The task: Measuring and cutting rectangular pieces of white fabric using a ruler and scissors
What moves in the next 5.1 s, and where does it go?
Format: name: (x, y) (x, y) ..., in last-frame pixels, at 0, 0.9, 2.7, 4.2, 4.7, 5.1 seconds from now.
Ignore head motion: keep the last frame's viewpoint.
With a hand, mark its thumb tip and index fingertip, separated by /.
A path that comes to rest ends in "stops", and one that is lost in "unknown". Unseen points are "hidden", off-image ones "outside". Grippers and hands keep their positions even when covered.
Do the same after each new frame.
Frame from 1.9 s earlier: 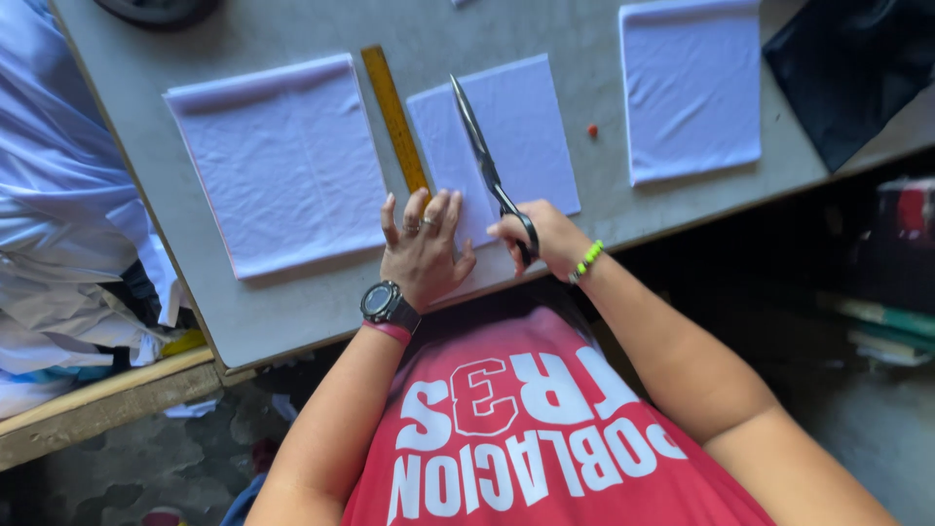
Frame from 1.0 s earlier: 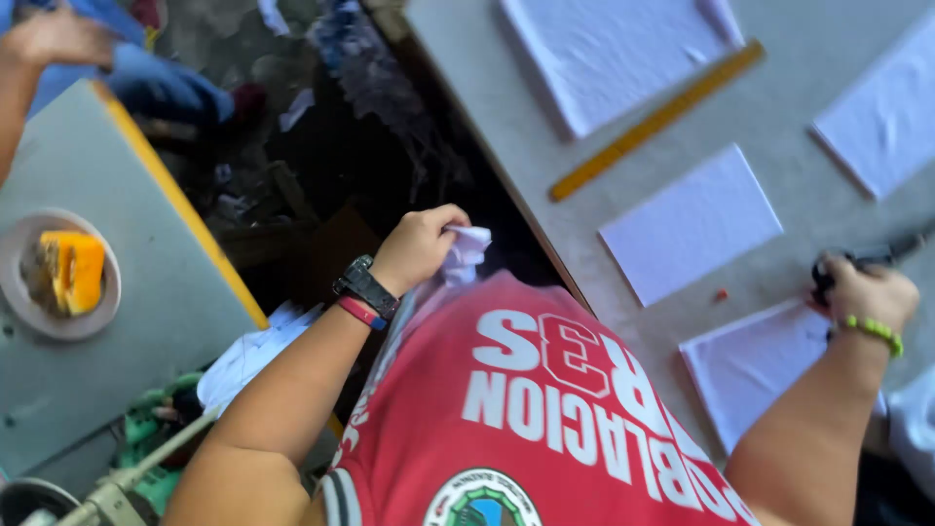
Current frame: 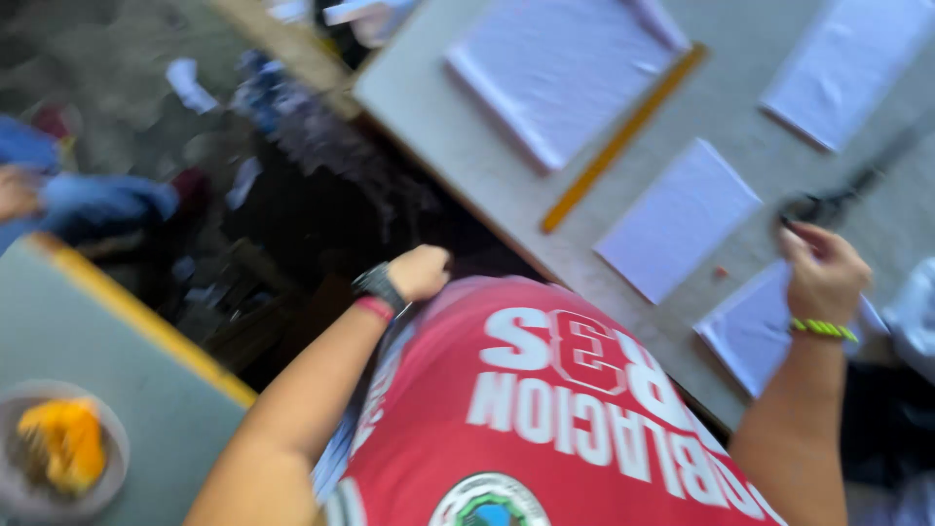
black-handled scissors: (855, 186) (855, 186) (855, 186) (855, 186) (855, 186) (836, 173)
small white fabric rectangle: (678, 221) (664, 225) (825, 56) hidden outside outside
small orange marking chalk: (720, 273) (720, 273) (720, 273) (719, 267) (790, 274) (848, 280)
left hand: (443, 272)/(447, 275) (697, 160)/(698, 151) outside (710, 280)/(733, 280) (779, 297)/(794, 291) (849, 244)/(879, 236)
right hand: (789, 233)/(795, 226) (744, 200)/(751, 202) outside (770, 358)/(779, 353) (776, 294)/(769, 281) (866, 261)/(865, 264)

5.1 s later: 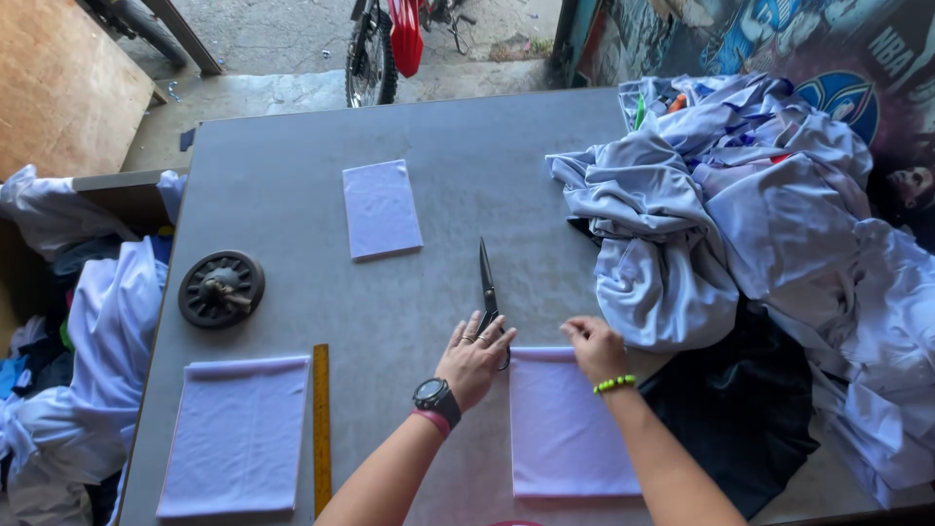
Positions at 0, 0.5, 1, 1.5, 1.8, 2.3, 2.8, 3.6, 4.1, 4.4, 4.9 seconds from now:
black-handled scissors: (489, 298) (486, 270) stops
long folded white fabric: (570, 421) (570, 421) (481, 444) (415, 459) (414, 456) (422, 473) (429, 473) stops
small orange marking chalk: (556, 351) (597, 310) stops
left hand: (503, 355)/(513, 333) (505, 308)/(525, 286) (415, 454)/(437, 444) (502, 458)/(476, 461) (480, 451)/(470, 452) (487, 418)/(499, 419) (480, 410)/(476, 425) (492, 407)/(488, 420) (488, 417)/(496, 420) (483, 417)/(485, 419) (444, 418)/(444, 419)
right hand: (562, 323)/(568, 321) (594, 385)/(596, 370) outside/(484, 502) (509, 518)/(508, 505) outside/(504, 524) outside outside outside outside (497, 525)/(507, 525) (509, 518)/(510, 514)

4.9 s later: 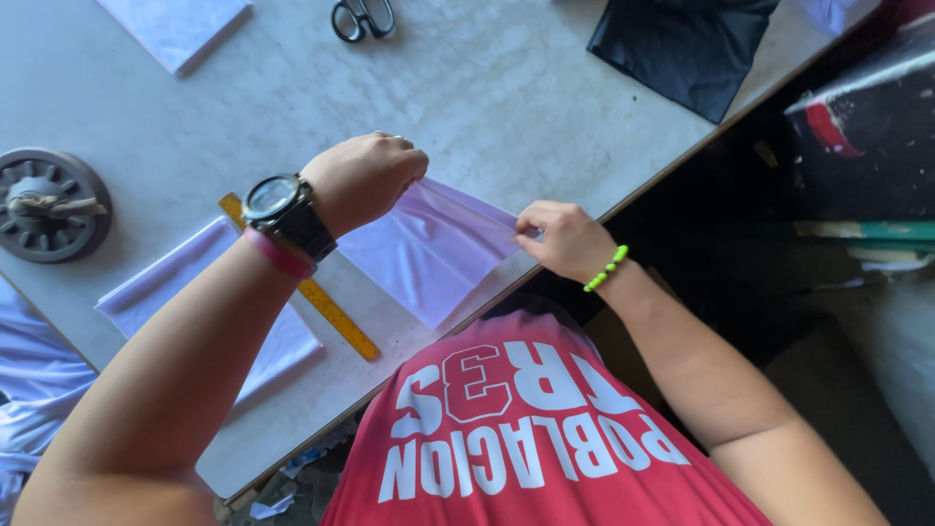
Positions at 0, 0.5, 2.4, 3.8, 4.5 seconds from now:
long folded white fabric: (424, 245) (420, 222) (382, 192) (408, 220) (355, 221)
left hand: (405, 182)/(406, 184) (311, 187)/(302, 190) (276, 209)/(290, 219) (413, 346)/(416, 340) (313, 299)/(311, 315)
right hand: (520, 238)/(519, 234) (531, 132)/(524, 129) (433, 113)/(434, 121) (510, 292)/(508, 285) (474, 199)/(479, 194)

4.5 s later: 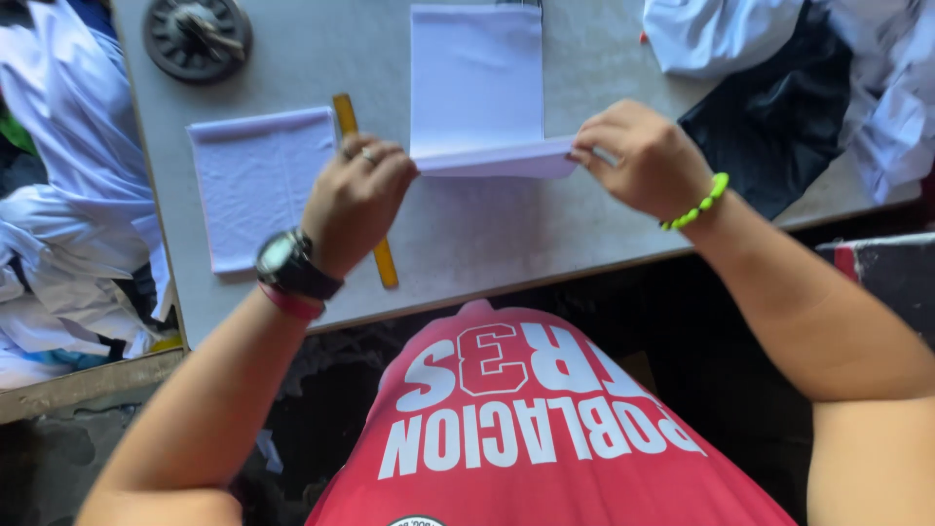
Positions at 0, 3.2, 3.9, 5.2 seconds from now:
long folded white fabric: (479, 117) outside (474, 197) (464, 153)
left hand: (415, 163)/(406, 174) outside (437, 343)/(439, 348) (399, 134)/(402, 128)
right hand: (572, 150)/(579, 146) outside (584, 315)/(586, 318) (543, 129)/(539, 118)

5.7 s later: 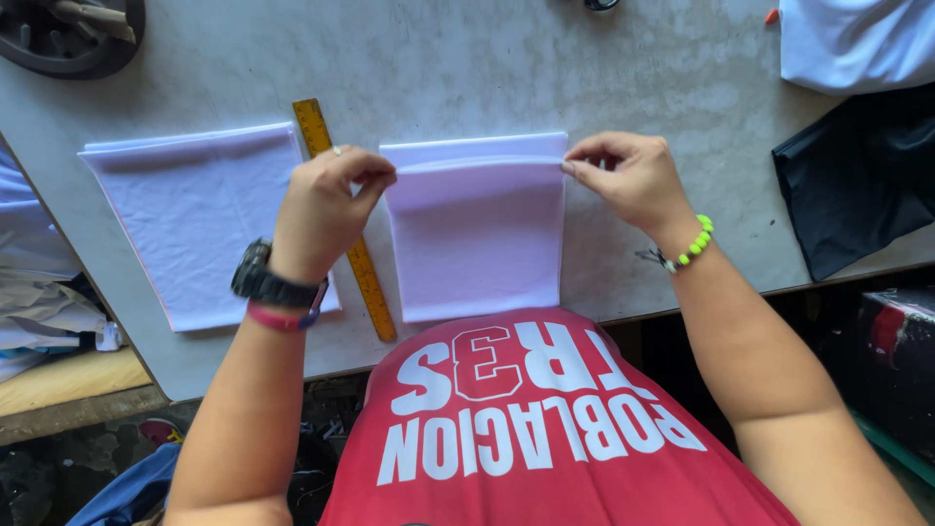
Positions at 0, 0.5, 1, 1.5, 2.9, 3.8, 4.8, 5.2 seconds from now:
yellow-orange ruler: (352, 238) (352, 238) (352, 238) (352, 238) (352, 238) (352, 238) (339, 200) (301, 242)
long folded white fabric: (479, 234) (477, 230) (476, 227) (475, 225) (494, 209) (475, 225) (473, 235) (473, 235)
left hand: (386, 179)/(391, 173) (383, 156)/(390, 149) (380, 160)/(387, 155) (395, 146)/(394, 136) (491, 251)/(470, 204) (487, 274)/(445, 213) (371, 278)/(345, 284) (294, 336)/(292, 334)
right hand: (571, 169)/(567, 159) (565, 145)/(562, 137) (565, 150)/(563, 140) (562, 139)/(562, 130) (521, 272)/(543, 226) (638, 301)/(635, 290) (769, 27)/(777, 31) (746, 33)/(756, 5)

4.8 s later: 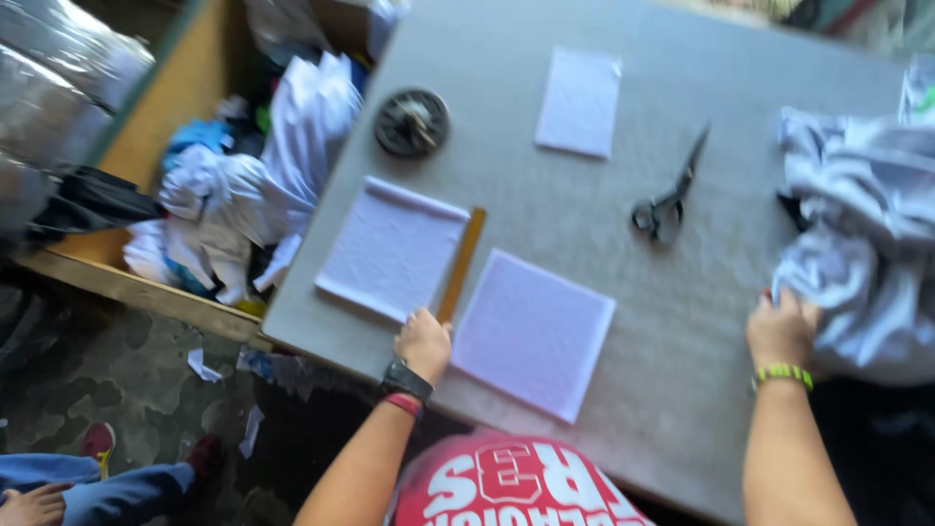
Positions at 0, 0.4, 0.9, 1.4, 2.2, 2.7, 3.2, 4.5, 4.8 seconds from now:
yellow-orange ruler: (460, 270) (443, 257) (502, 336) (512, 352) (507, 356) (498, 352) (494, 352) (491, 346) (513, 299)
small orange marking chalk: (765, 295) hidden hidden hidden (630, 420) (566, 394) (508, 372) hidden (553, 414)
left hand: (447, 327)/(427, 322) (400, 305)/(401, 301) (460, 328)/(472, 320) (474, 336)/(484, 331) (471, 341)/(481, 335) (471, 342)/(478, 337) (470, 341)/(473, 339) (469, 338)/(474, 335) (481, 291)/(489, 286)
right hand: (764, 296)/(771, 303) (751, 299)/(759, 288) (757, 304)/(758, 295) unknown

